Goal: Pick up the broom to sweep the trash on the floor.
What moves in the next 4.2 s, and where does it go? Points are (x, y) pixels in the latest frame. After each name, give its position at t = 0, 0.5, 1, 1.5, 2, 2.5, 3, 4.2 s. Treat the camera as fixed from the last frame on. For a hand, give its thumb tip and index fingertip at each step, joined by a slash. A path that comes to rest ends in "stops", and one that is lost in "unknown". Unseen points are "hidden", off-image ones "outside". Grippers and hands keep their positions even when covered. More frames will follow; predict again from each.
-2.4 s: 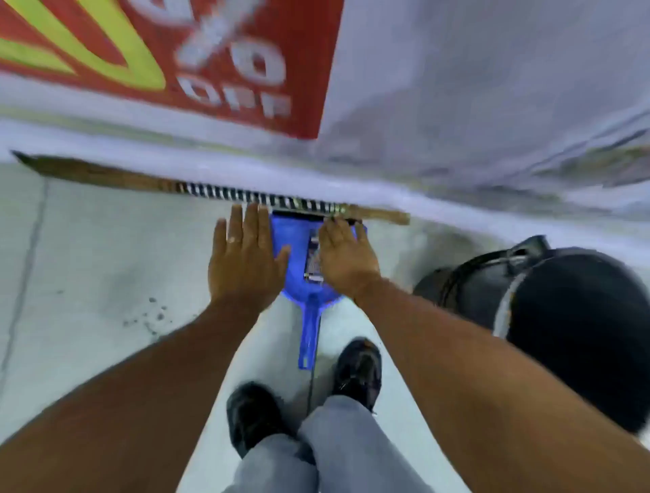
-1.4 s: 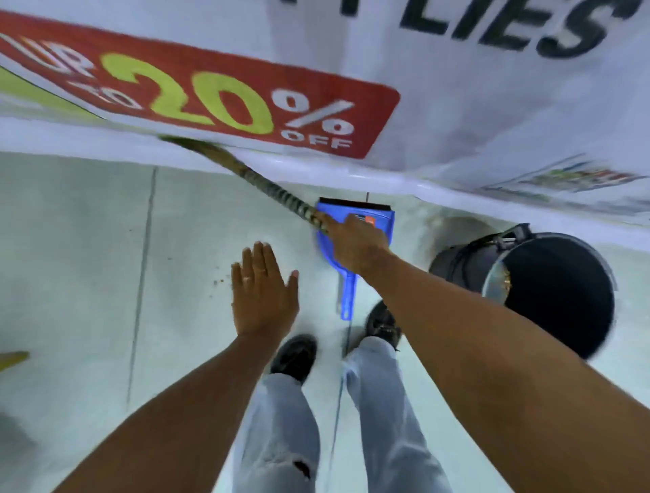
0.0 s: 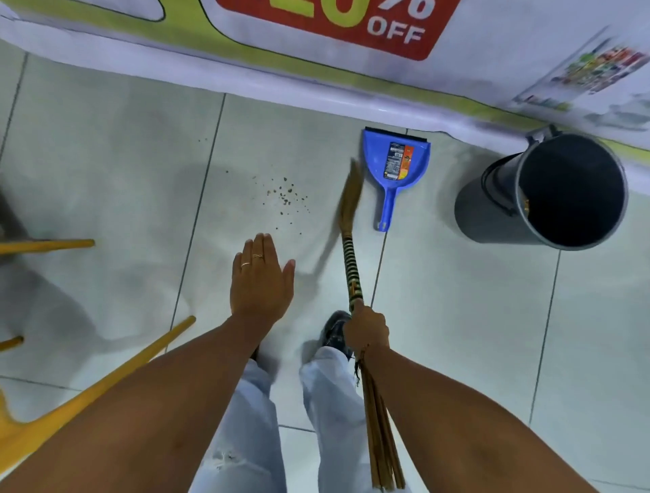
grass broom with striped handle: (352, 274) (249, 266) (256, 326) (192, 290) (263, 278) (200, 264) (315, 278) (197, 269)
small brown trash crumbs: (285, 195) (247, 189) (235, 187) stops
left hand: (288, 264)/(261, 239) (214, 266)/(189, 239) (175, 272)/(152, 244) (133, 249)/(110, 222) (140, 232)/(119, 206) (132, 248)/(112, 222) (188, 246)/(169, 218) (151, 250)/(133, 226)
right hand: (352, 317)/(354, 306) (259, 309)/(262, 292) (250, 368)/(259, 358) (184, 327)/(195, 320) (251, 321)/(264, 313) (203, 298)/(212, 295) (288, 326)/(309, 312) (202, 316)/(209, 306)

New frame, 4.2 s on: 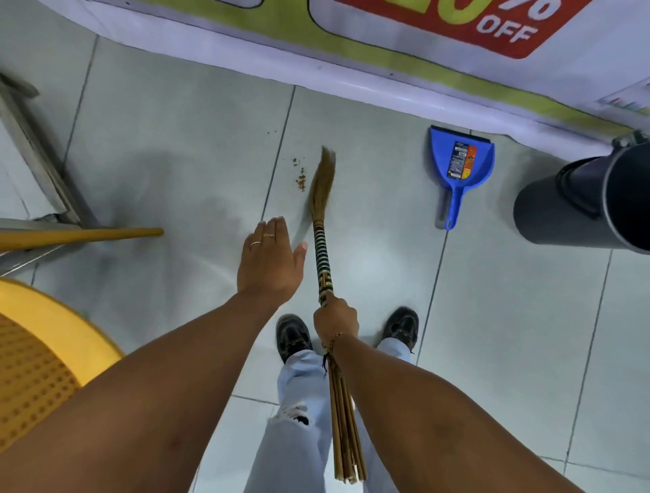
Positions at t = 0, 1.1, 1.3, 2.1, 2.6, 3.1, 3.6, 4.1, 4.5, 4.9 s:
grass broom with striped handle: (323, 262) (381, 120) (366, 60) (398, 105) (432, 105) (400, 174) (268, 283) (293, 285) (318, 273) (337, 308)
left hand: (302, 243)/(277, 218) (358, 140)/(326, 134) (351, 139)/(320, 135) (372, 128)/(339, 119) (390, 146)/(357, 136) (349, 167)/(318, 155) (271, 248)/(245, 230) (259, 268)/(235, 248) (275, 266)/(249, 244) (275, 262)/(249, 238)
right hand: (326, 307)/(324, 298) (436, 140)/(419, 130) (416, 91)/(402, 79) (445, 97)/(428, 100) (477, 118)/(461, 117) (475, 215)/(450, 199) (290, 312)/(285, 304) (302, 323)/(300, 315) (332, 328)/(328, 310) (328, 352)/(325, 343)

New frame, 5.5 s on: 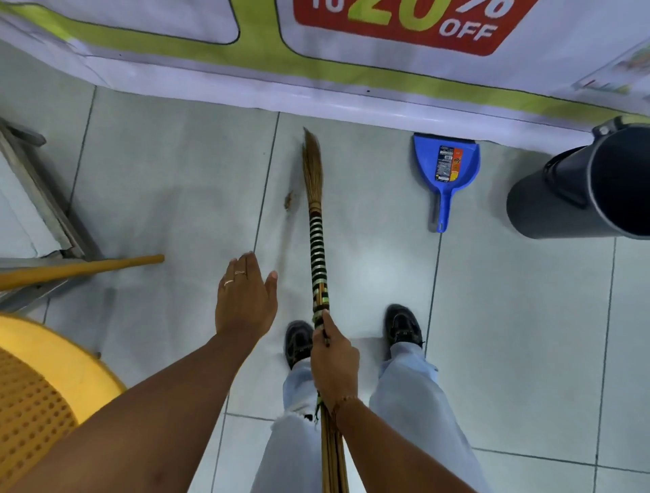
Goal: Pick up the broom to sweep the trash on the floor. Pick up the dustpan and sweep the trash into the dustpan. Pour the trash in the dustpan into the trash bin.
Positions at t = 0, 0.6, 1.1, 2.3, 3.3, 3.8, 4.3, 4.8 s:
grass broom with striped handle: (319, 266) (545, 185) (487, 205) (351, 203) (354, 279) (346, 247) (458, 179) (587, 225)
blue plastic dustpan: (446, 166) (446, 166) (448, 163) (280, 238) (249, 241) (266, 227) (384, 147) (638, 179)
small brown trash crumbs: (288, 201) (288, 201) (288, 201) (288, 201) (257, 268) (274, 261) (356, 197) (536, 241)
left hand: (278, 273)/(254, 254) (484, 206)/(458, 192) (451, 208)/(433, 192) (271, 288)/(256, 281) (221, 282)/(213, 266) (255, 282)/(245, 272) (361, 210)/(348, 194) (572, 180)/(565, 166)
right hand: (327, 321)/(326, 304) (552, 235)/(548, 223) (490, 240)/(490, 241) (356, 230)/(366, 219) (381, 296)/(380, 297) (357, 279)/(365, 268) (460, 214)/(465, 196) (611, 255)/(590, 242)

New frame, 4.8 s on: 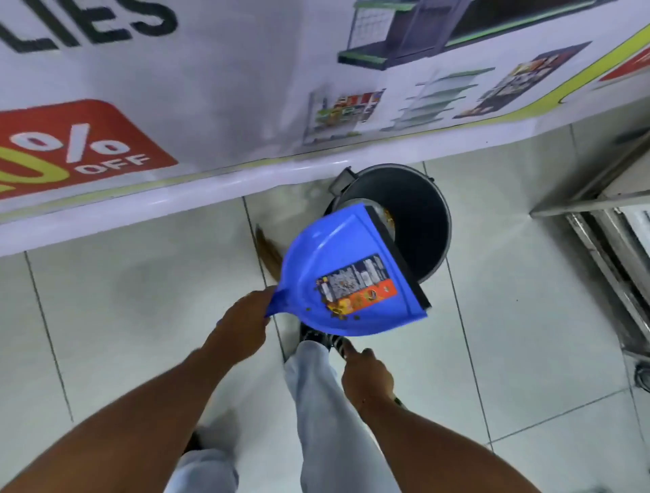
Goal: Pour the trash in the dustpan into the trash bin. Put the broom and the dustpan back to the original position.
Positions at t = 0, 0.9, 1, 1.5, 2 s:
grass broom with striped handle: (327, 328) (270, 327) (249, 330) (150, 213) (144, 205)
blue plastic dustpan: (345, 276) (276, 256) (221, 267) (117, 291) (162, 267)
left hand: (273, 311)/(276, 282) (209, 301)/(210, 298) (151, 332)/(152, 328) (106, 357)/(101, 355) (164, 317)/(155, 315)
right hand: (352, 360)/(344, 336) (294, 373)/(291, 338) (264, 363)/(266, 332) (182, 205)/(181, 204) (235, 249)/(234, 239)

